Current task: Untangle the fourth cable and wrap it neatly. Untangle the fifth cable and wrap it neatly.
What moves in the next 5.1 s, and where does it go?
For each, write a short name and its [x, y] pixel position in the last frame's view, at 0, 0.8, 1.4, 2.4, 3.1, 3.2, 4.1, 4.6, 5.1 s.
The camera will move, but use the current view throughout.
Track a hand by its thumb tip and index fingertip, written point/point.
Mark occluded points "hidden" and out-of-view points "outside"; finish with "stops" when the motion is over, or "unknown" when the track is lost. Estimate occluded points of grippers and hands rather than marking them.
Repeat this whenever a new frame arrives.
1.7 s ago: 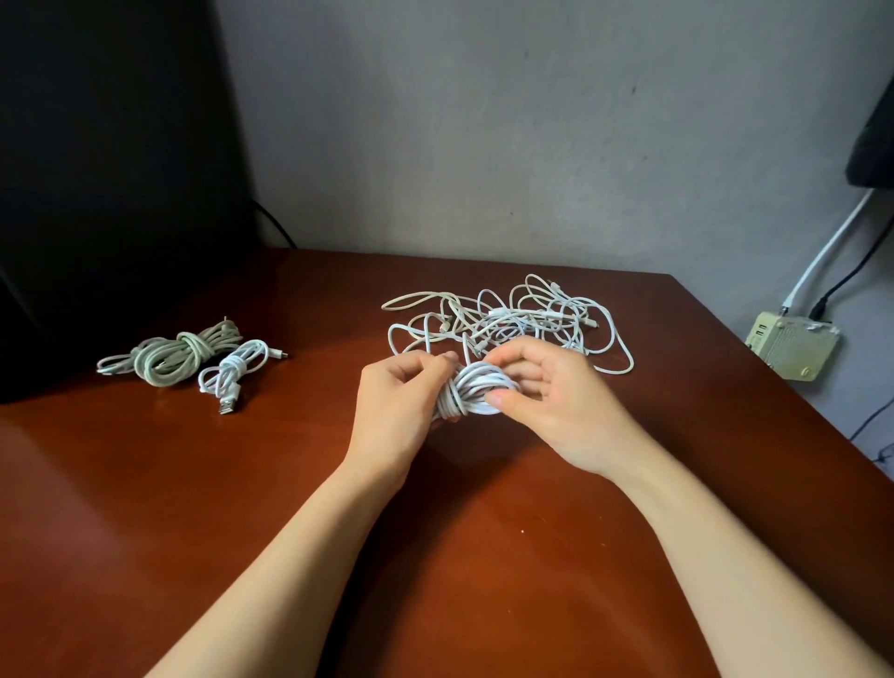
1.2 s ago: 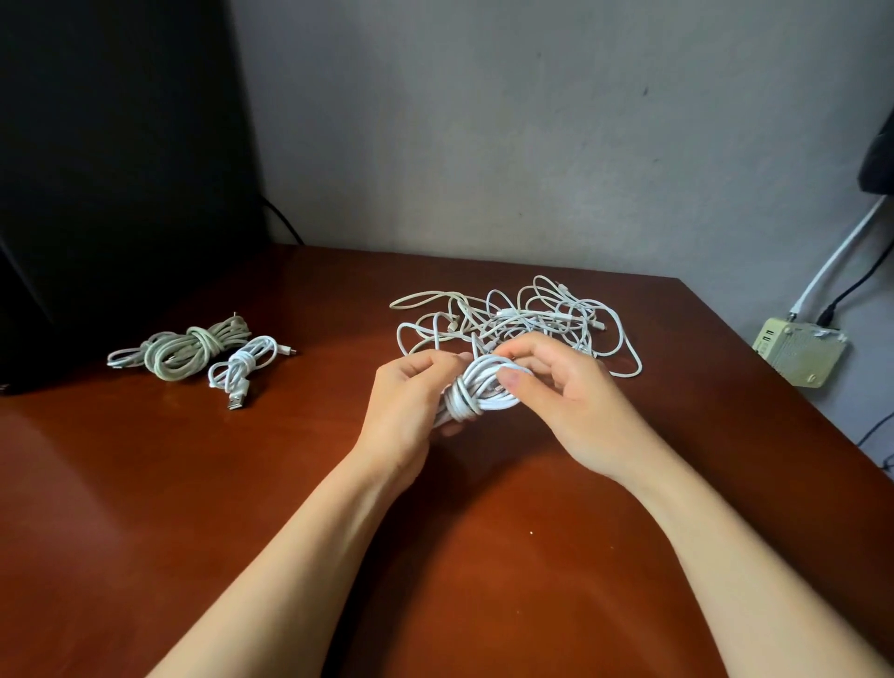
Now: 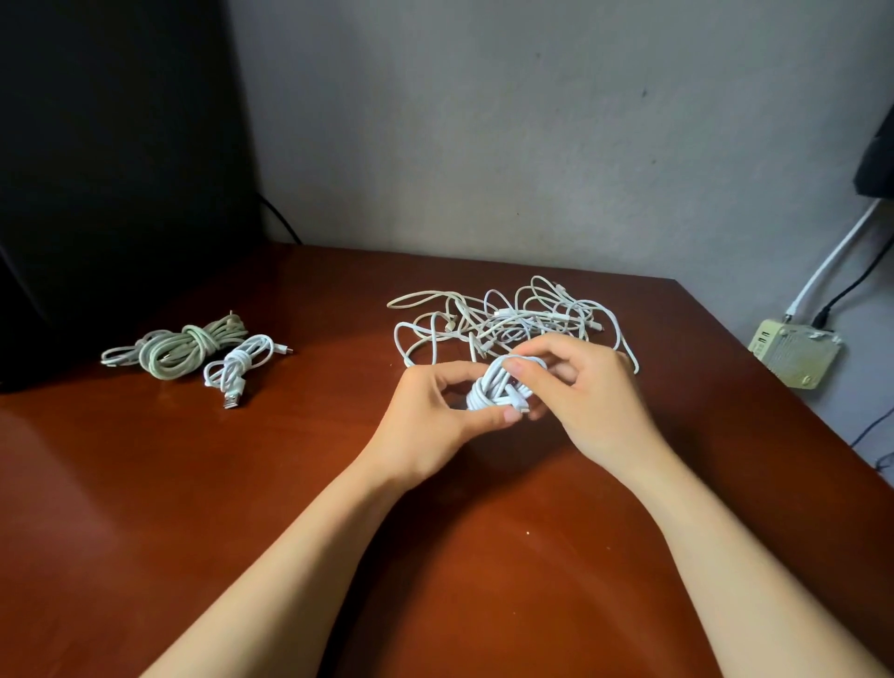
coiled white cable bundle: [500, 387] [499, 385] [486, 375] [286, 364] stops
left hand: [521, 416]/[523, 385] [511, 402]/[504, 368] [484, 399]/[487, 341] [264, 387]/[283, 360] [375, 364]/[371, 304] [413, 357]/[401, 290] [431, 325]/[441, 344] [415, 323]/[437, 330] [395, 316]/[408, 318]
right hand: [505, 359]/[502, 360] [508, 379]/[508, 371] [516, 351]/[504, 347] [260, 379]/[282, 339] [407, 365]/[388, 358] [449, 375]/[430, 354] [477, 384]/[494, 349] [529, 342]/[513, 362] [528, 336]/[507, 354]

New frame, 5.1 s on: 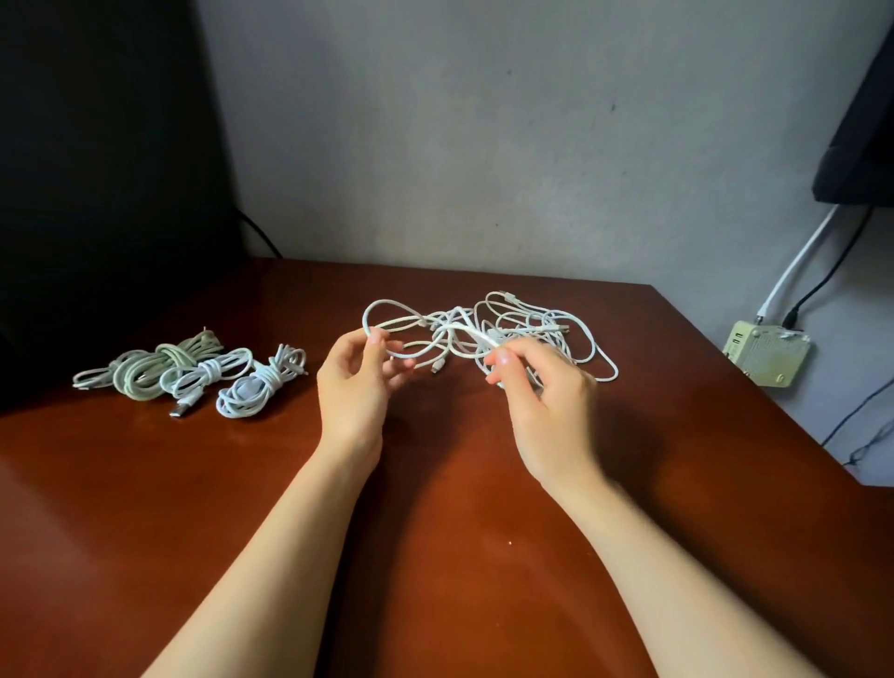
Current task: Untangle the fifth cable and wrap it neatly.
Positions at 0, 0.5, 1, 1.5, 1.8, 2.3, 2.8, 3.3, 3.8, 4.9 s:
thick off-white USB cable: [426, 330] [431, 326] [443, 336] [455, 332] [464, 331] [461, 317] [495, 339] [444, 354] [444, 320] [476, 307]
tangle of thin white cables: [534, 328] [534, 328] [534, 328] [534, 328] [534, 328] [534, 328] [530, 343] [526, 346] [553, 338] [517, 340]
left hand: [374, 330]/[387, 332] [398, 328]/[412, 328] [432, 334]/[442, 334] [435, 340]/[437, 334] [473, 361]/[475, 337] [484, 368]/[493, 347] [432, 346]/[458, 326] [422, 388]/[408, 371] [417, 325]/[433, 327] [468, 370]/[463, 412]
right hand: [505, 347]/[485, 366] [480, 366]/[470, 354] [486, 371]/[472, 381] [504, 350]/[502, 338] [486, 357]/[489, 350] [489, 348]/[457, 344] [588, 324]/[568, 328] [579, 372]/[588, 317] [464, 390]/[458, 353] [499, 369]/[510, 318]

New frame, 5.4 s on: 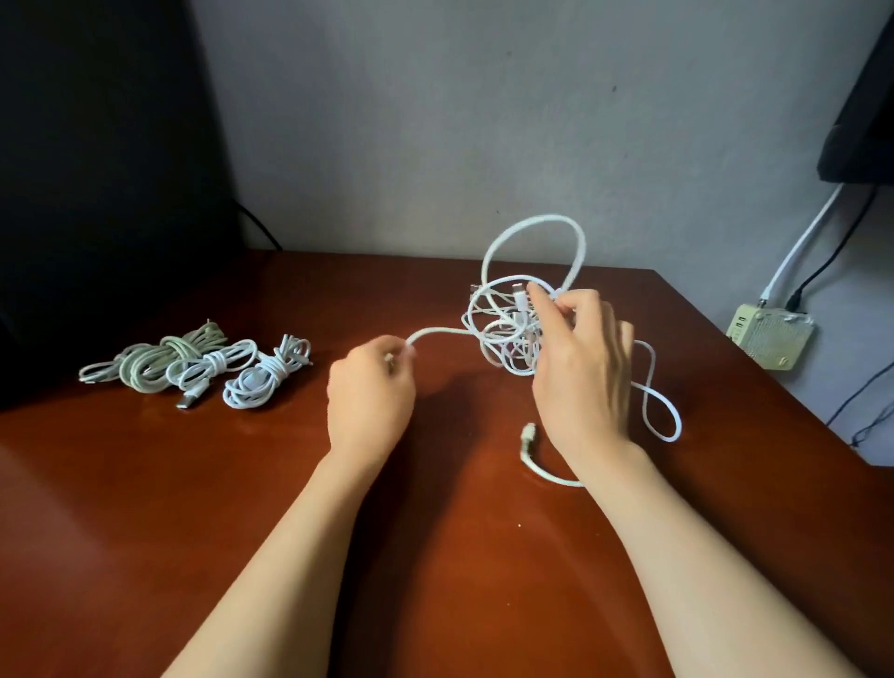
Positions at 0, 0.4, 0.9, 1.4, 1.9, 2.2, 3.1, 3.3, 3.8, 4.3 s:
thick off-white USB cable: [489, 291] [445, 298] [482, 280] [439, 348] [345, 302] [379, 322] [492, 322] [489, 316] [328, 269] [455, 340]
tangle of thin white cables: [513, 328] [513, 329] [518, 333] [518, 333] [518, 333] [518, 325] [531, 315] [541, 320] stops
left hand: [402, 338]/[407, 341] [347, 287]/[366, 294] [408, 289]/[422, 297] [500, 365]/[522, 376] [349, 279]/[382, 289] [371, 299]/[385, 325] [499, 366]/[482, 361] [480, 343]/[482, 358] [356, 264]/[371, 282] [439, 337]/[445, 351]
right hand: [562, 336]/[542, 285] [524, 322]/[529, 298] [550, 341]/[557, 320] [471, 324]/[482, 330] [501, 327]/[525, 281] [508, 361]/[516, 344] [512, 370]/[502, 339] [482, 371]/[490, 332] [507, 360]/[507, 343] [525, 366]/[515, 358]

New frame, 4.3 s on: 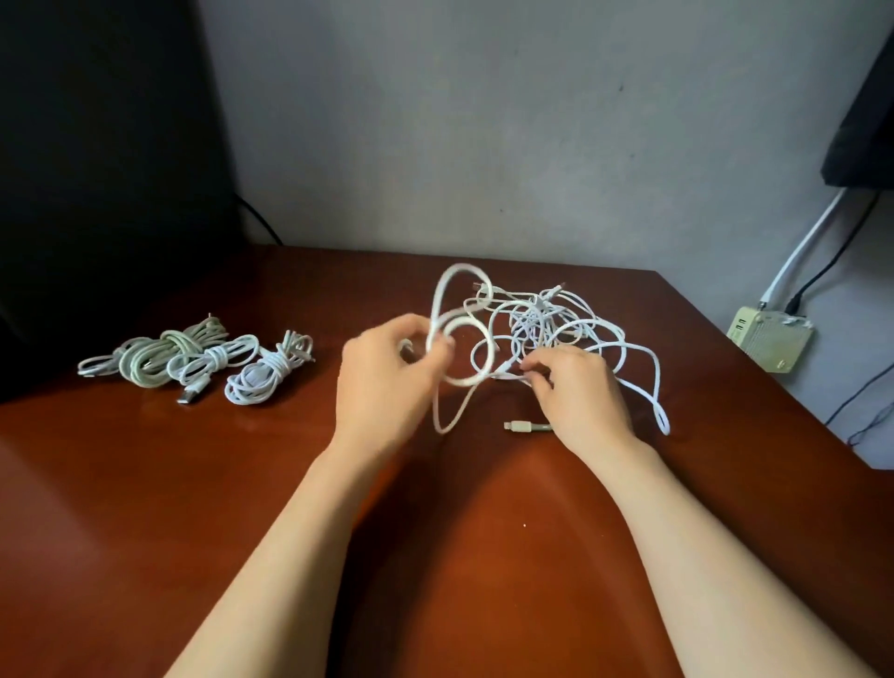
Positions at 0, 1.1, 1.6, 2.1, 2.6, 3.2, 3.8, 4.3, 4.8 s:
thick off-white USB cable: [461, 338] [348, 261] [469, 313] [485, 383] [484, 361] [490, 370] [520, 397] [454, 382] [482, 380]
tangle of thin white cables: [545, 326] [545, 325] [537, 333] [544, 323] [534, 302] [549, 308] stops
left hand: [446, 335]/[451, 349] [333, 268]/[353, 263] [448, 307]/[463, 299] [472, 345]/[463, 335] [464, 342]/[456, 329] [474, 347]/[488, 348] [426, 314]/[450, 326] [439, 355]/[452, 332] [450, 339]/[438, 320]
right hand: [529, 366]/[519, 357] [523, 362]/[522, 348] [540, 378]/[538, 291] [526, 381]/[515, 348] [520, 341]/[506, 320] [478, 352]/[489, 332] [590, 326]/[574, 320] [451, 393]/[463, 373] [495, 367]/[496, 366]

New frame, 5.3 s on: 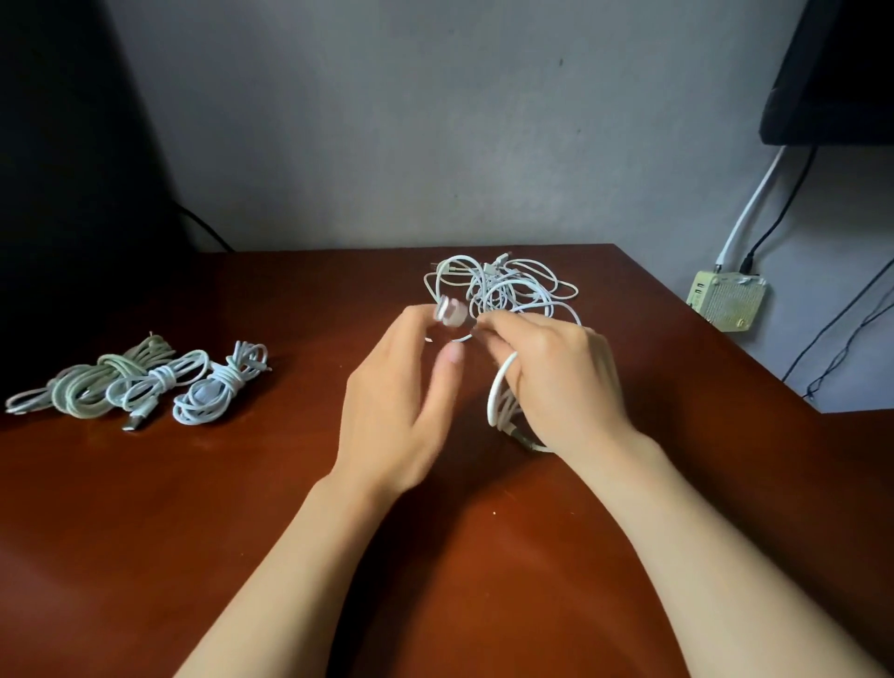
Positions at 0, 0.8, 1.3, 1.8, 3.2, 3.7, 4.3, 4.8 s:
thick off-white USB cable: [489, 363] [385, 364] [387, 367] [372, 355] [385, 317] [370, 328] [337, 343] [423, 377]
left hand: [451, 337]/[461, 327] [321, 315]/[337, 319] [348, 322]/[360, 330] [347, 298]/[352, 311] [350, 288]/[400, 290] [345, 284]/[389, 300] [334, 315]/[333, 335] [434, 322]/[449, 377]
right hand: [481, 323]/[483, 331] [439, 380]/[448, 375] [424, 421]/[442, 422] [463, 412]/[443, 367] [519, 355]/[515, 356] [425, 348]/[465, 364] [421, 397]/[434, 395] [441, 355]/[457, 353]

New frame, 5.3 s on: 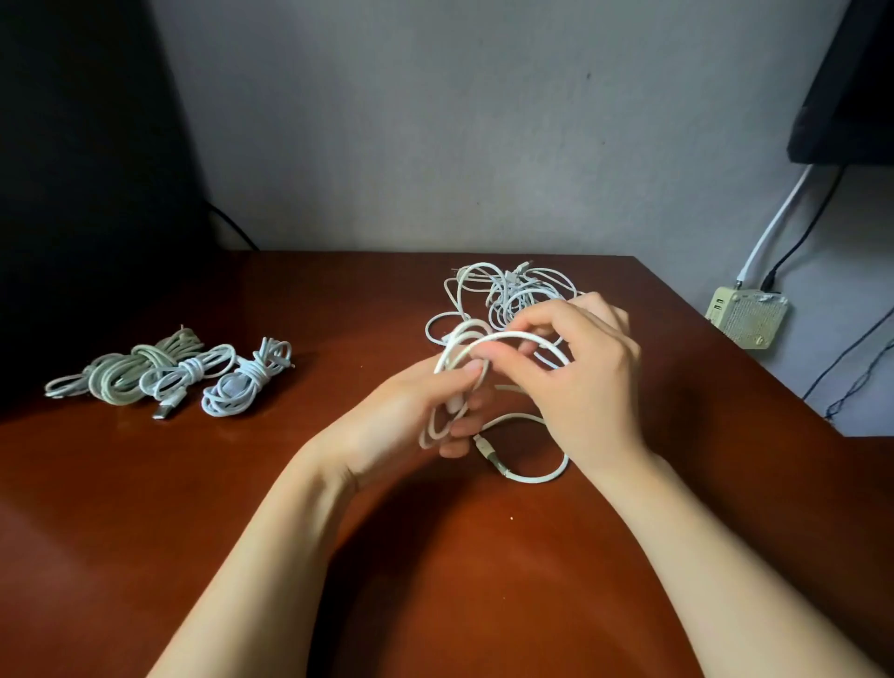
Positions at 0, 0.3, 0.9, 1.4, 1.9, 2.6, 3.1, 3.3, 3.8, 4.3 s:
thick off-white USB cable: [465, 363] [445, 378] [451, 389] [454, 406] [448, 375] [415, 348] [402, 353] [385, 344] [337, 330] [350, 352]
left hand: [488, 369]/[509, 381] [474, 346]/[480, 375] [488, 410]/[506, 416] [473, 410]/[498, 403] [477, 362]/[480, 401] [418, 300]/[477, 309] [428, 326]/[441, 333] [407, 308]/[418, 321] [352, 285]/[352, 294] [362, 313]/[361, 323]
right hand: [481, 332]/[509, 336] [478, 340]/[479, 345] [468, 352]/[469, 323] [479, 356]/[476, 361] [478, 349]/[471, 330] [486, 340]/[501, 369] [460, 383]/[457, 370] [470, 386]/[457, 333] [459, 365]/[451, 376] [441, 403]/[449, 415]

